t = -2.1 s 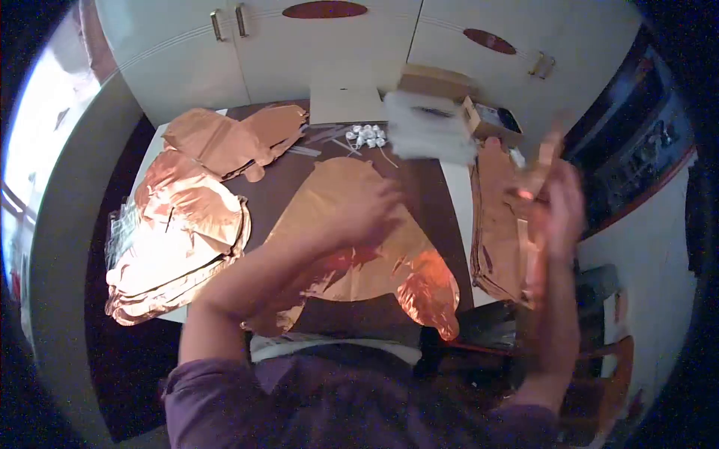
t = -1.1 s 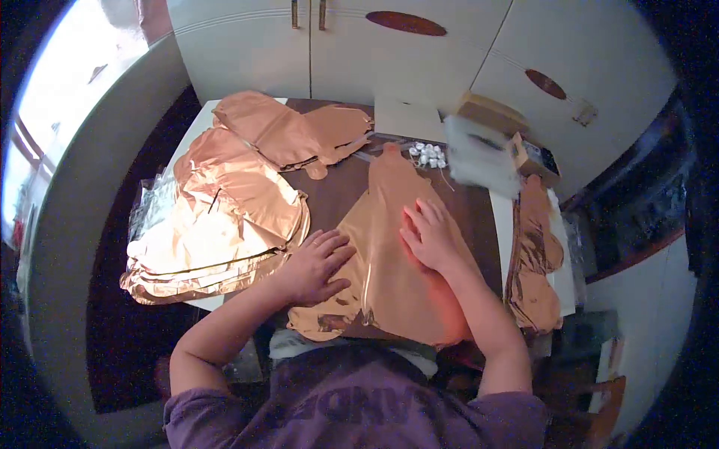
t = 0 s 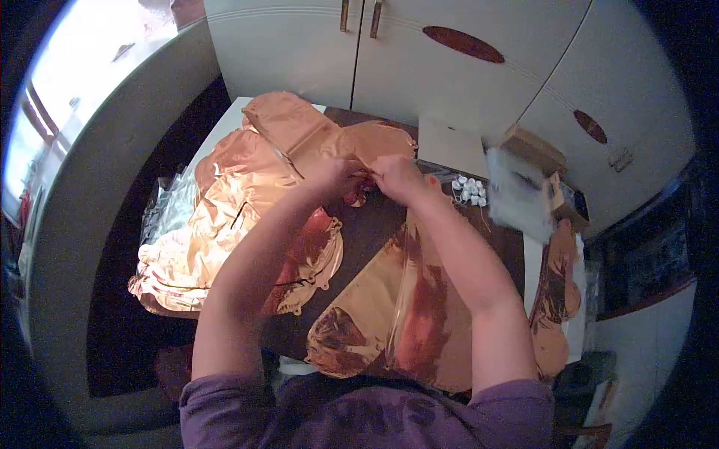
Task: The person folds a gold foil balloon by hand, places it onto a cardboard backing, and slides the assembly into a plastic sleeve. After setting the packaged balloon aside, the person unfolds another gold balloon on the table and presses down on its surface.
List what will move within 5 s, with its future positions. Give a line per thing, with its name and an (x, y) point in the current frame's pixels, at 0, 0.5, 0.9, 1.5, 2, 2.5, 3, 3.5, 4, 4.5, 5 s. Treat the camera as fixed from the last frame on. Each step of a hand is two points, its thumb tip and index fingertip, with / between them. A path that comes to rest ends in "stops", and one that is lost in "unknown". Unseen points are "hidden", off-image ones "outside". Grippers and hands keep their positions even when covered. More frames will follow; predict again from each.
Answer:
gold foil balloon with scalloped edge: (326, 141) (325, 137) (324, 136) (326, 137) (328, 100) (311, 9) (457, 242) (451, 306) (444, 310) (442, 318) (447, 320)
left hand: (362, 184)/(364, 174) (362, 153)/(362, 154) (357, 156)/(363, 154) (353, 175)/(348, 160) (338, 107)/(323, 95) (303, 15)/(311, 9) (378, 349)/(398, 324) (391, 346)/(406, 309) (382, 336)/(395, 301) (387, 341)/(403, 309) (384, 340)/(401, 308)
right hand: (374, 175)/(374, 172) (383, 195)/(378, 189) (376, 190)/(375, 189) (368, 163)/(371, 163) (358, 180)/(378, 157) (396, 123)/(438, 95) (511, 284)/(509, 274) (467, 376)/(469, 365) (453, 379)/(457, 368) (444, 386)/(447, 380) (443, 415)/(453, 410)

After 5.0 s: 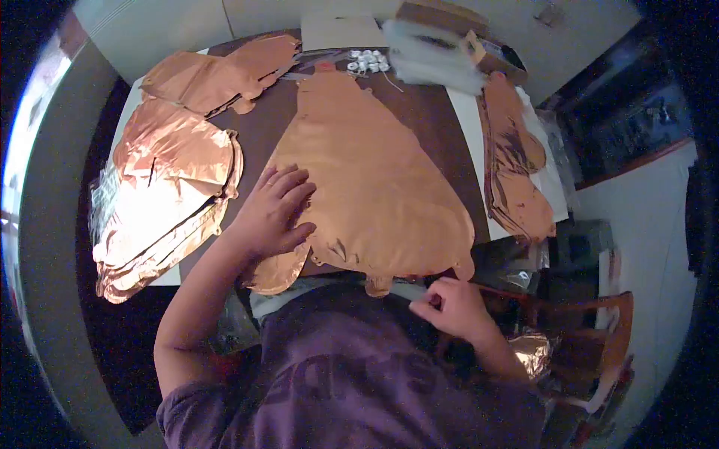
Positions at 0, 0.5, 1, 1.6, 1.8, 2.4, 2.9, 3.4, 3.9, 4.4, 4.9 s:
gold foil balloon with scalloped edge: (368, 185) (373, 193) (375, 189) (381, 183) (379, 182) (374, 176) (361, 171) stops
left hand: (307, 228)/(311, 186) (331, 226)/(336, 185) (356, 216)/(363, 190) (373, 211)/(382, 190) (372, 213)/(382, 191) (371, 213)/(389, 188) (354, 213)/(387, 183) (359, 220)/(389, 182) (358, 212)/(385, 183) (363, 213)/(385, 181) (376, 219)/(395, 193)
right hand: (416, 303)/(429, 295) (427, 261)/(420, 267) (431, 255)/(427, 255) (439, 246)/(433, 250) (439, 245)/(432, 247) (433, 245)/(438, 244) (403, 265)/(397, 245) (399, 233)/(401, 197) unknown

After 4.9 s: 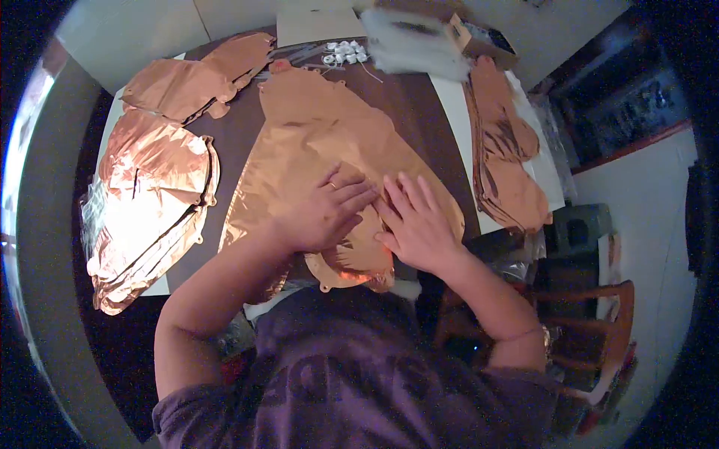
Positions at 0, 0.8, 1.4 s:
left hand: (356, 219)/(375, 191) (354, 220)/(373, 196) (338, 213)/(330, 171)
right hand: (379, 238)/(381, 198) (400, 268)/(390, 245) (398, 268)/(390, 243)

